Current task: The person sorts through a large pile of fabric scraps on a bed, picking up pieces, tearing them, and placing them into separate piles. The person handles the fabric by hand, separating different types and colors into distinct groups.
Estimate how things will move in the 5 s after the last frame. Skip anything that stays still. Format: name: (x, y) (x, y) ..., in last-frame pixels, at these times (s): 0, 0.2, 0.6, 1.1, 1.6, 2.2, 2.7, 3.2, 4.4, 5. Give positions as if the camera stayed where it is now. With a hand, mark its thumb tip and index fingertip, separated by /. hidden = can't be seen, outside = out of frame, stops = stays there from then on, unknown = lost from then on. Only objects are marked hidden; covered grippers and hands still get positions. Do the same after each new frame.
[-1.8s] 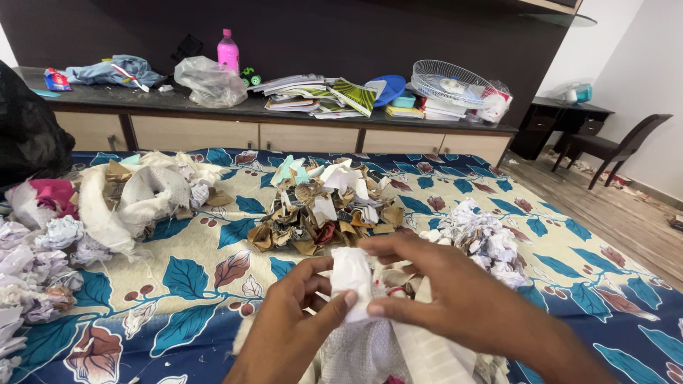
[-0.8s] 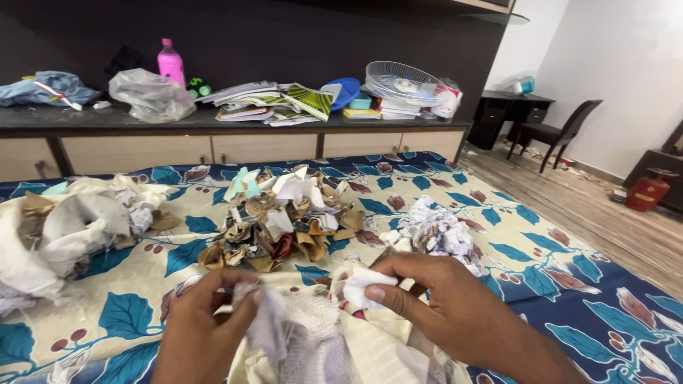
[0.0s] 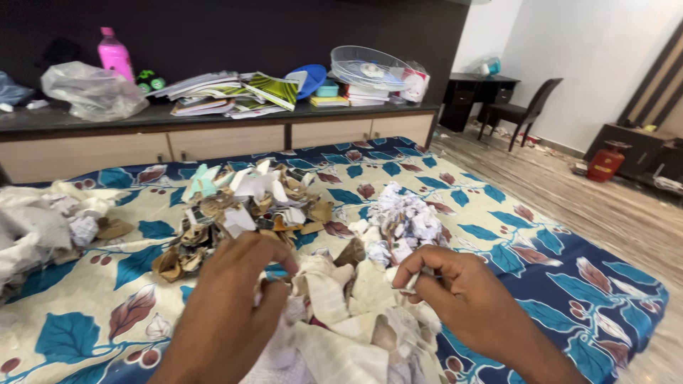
folded white scrap: (411, 286) (421, 269) (434, 217) (420, 201) (426, 209) (420, 206) (421, 204) hidden (338, 233) hidden
heap of crumpled white paper: (401, 222) (401, 222) (401, 222) (401, 222) (423, 233) (413, 228) (411, 226) (382, 223) stops
left hand: (280, 286)/(288, 273) (343, 277)/(349, 263) (408, 243)/(400, 220) (408, 214)/(404, 206) (402, 251)/(391, 198) (391, 253)/(386, 206) (387, 247)/(376, 197) (350, 222)/(339, 202) outside outside
right hand: (421, 284)/(401, 290) (433, 276)/(410, 266) (438, 220)/(439, 211) (422, 209)/(427, 199) (437, 224)/(448, 198) (427, 262)/(439, 206) (430, 261)/(446, 191) (383, 232)/(397, 163) outside outside

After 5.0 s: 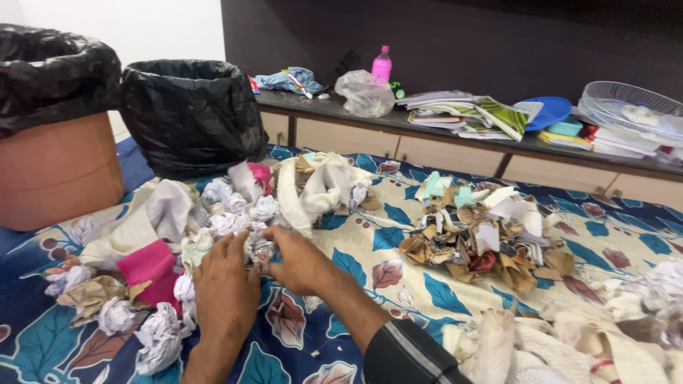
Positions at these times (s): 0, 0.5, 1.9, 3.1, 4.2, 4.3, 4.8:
bunch of crumpled paper balls: (256, 249) (262, 263) (316, 274) (316, 269) (315, 276) stops
left hand: (256, 271)/(242, 232) (257, 274)/(247, 252) (283, 277)/(291, 262) (305, 278)/(299, 266) (225, 326)/(239, 299) (250, 317)/(251, 291) (288, 265)/(309, 254)
right hand: (261, 271)/(265, 234) (272, 282)/(275, 254) (311, 261)/(318, 248) (304, 264)/(310, 251) (301, 271)/(302, 259) (301, 271)/(301, 259) (322, 257)/(326, 243)

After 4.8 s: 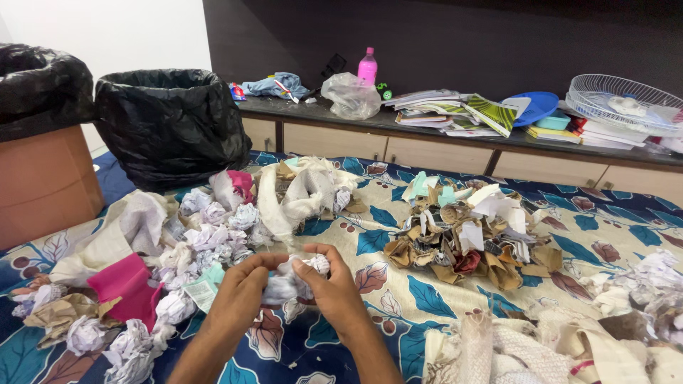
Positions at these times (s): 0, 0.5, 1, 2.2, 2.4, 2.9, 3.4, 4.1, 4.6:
heap of crumpled white paper: (651, 286) (651, 286) (651, 286) (651, 286) (651, 286) (651, 286) (651, 286) outside outside
bunch of crumpled paper balls: (296, 281) (300, 278) (288, 281) (506, 246) (575, 247) outside outside hidden hidden
left hand: (263, 272)/(285, 260) (257, 275)/(258, 257) (288, 280)/(289, 261) (509, 248)/(500, 242) (579, 259)/(565, 260) outside/(659, 262) outside/(642, 298) (655, 340)/(626, 282) (636, 340)/(611, 278)
right hand: (296, 263)/(302, 248) (301, 265)/(308, 252) (284, 272)/(292, 254) (517, 276)/(493, 231) (592, 289)/(569, 227) outside outside outside outside

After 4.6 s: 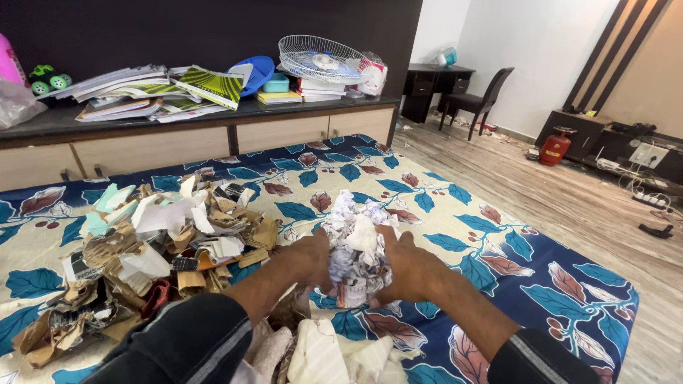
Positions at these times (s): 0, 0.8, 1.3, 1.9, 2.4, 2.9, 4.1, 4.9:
left hand: (329, 294)/(312, 239) (304, 252)/(297, 236) (66, 273)/(64, 265) outside outside outside unknown
right hand: (377, 310)/(382, 227) (348, 288)/(356, 197) (119, 307)/(118, 207) outside outside outside unknown

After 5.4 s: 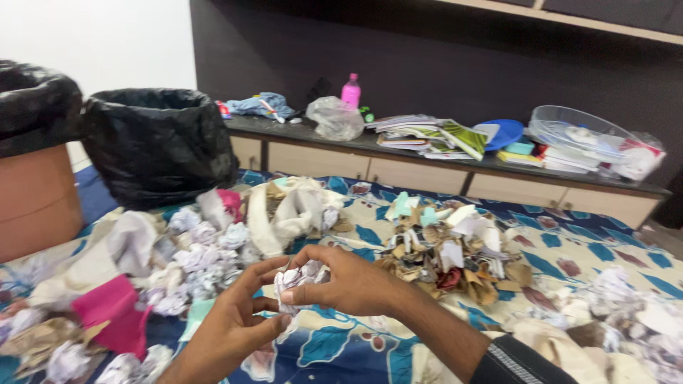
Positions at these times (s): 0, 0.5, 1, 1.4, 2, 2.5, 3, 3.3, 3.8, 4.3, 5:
bunch of crumpled lavender-white paper: (299, 283) (468, 264) (648, 285) (638, 295) (623, 306) (629, 303) (630, 303) (640, 309) hidden hidden hidden
left hand: (288, 316)/(290, 262) (464, 288)/(456, 252) (628, 300)/(616, 264) (606, 297)/(621, 266) (593, 310)/(599, 285) (576, 306)/(570, 275) (564, 318)/(552, 307) (597, 279)/(586, 262) (634, 304)/(633, 275) (627, 290)/(618, 261) (427, 269)/(421, 259)
right hand: (290, 297)/(292, 277) (478, 276)/(462, 251) (670, 302)/(668, 275) (653, 323)/(653, 296) (640, 328)/(639, 295) (640, 329)/(638, 287) (643, 328)/(644, 288) outside outside/(679, 285) outside/(682, 270) (487, 273)/(465, 241)

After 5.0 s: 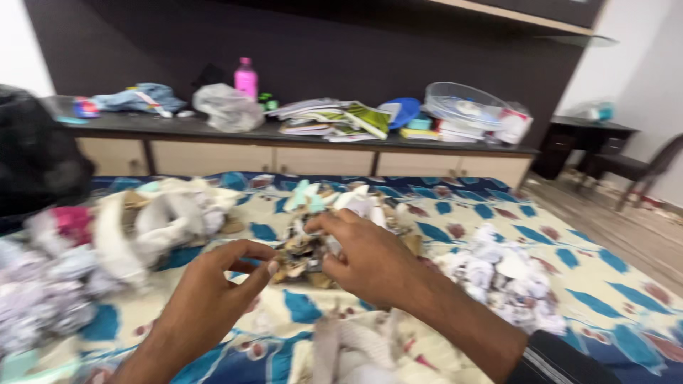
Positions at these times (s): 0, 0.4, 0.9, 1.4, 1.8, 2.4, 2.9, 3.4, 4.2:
mint green carton piece with label: (27, 365) (27, 365) (27, 365) (21, 381) (45, 358) (165, 277) (251, 241) (307, 209) (312, 223)
left hand: (273, 267)/(274, 256) (71, 316)/(75, 305) outside outside/(12, 375) (26, 383)/(19, 358) (150, 283)/(146, 270) (244, 246)/(239, 234) (296, 214)/(295, 206) (298, 229)/(292, 219)
right hand: (330, 261)/(313, 230) (123, 310)/(108, 275) outside/(6, 370) outside/(23, 379) (60, 347)/(67, 322) (190, 273)/(198, 263) (264, 249)/(270, 236) (291, 249)/(299, 233) (295, 254)/(304, 236)

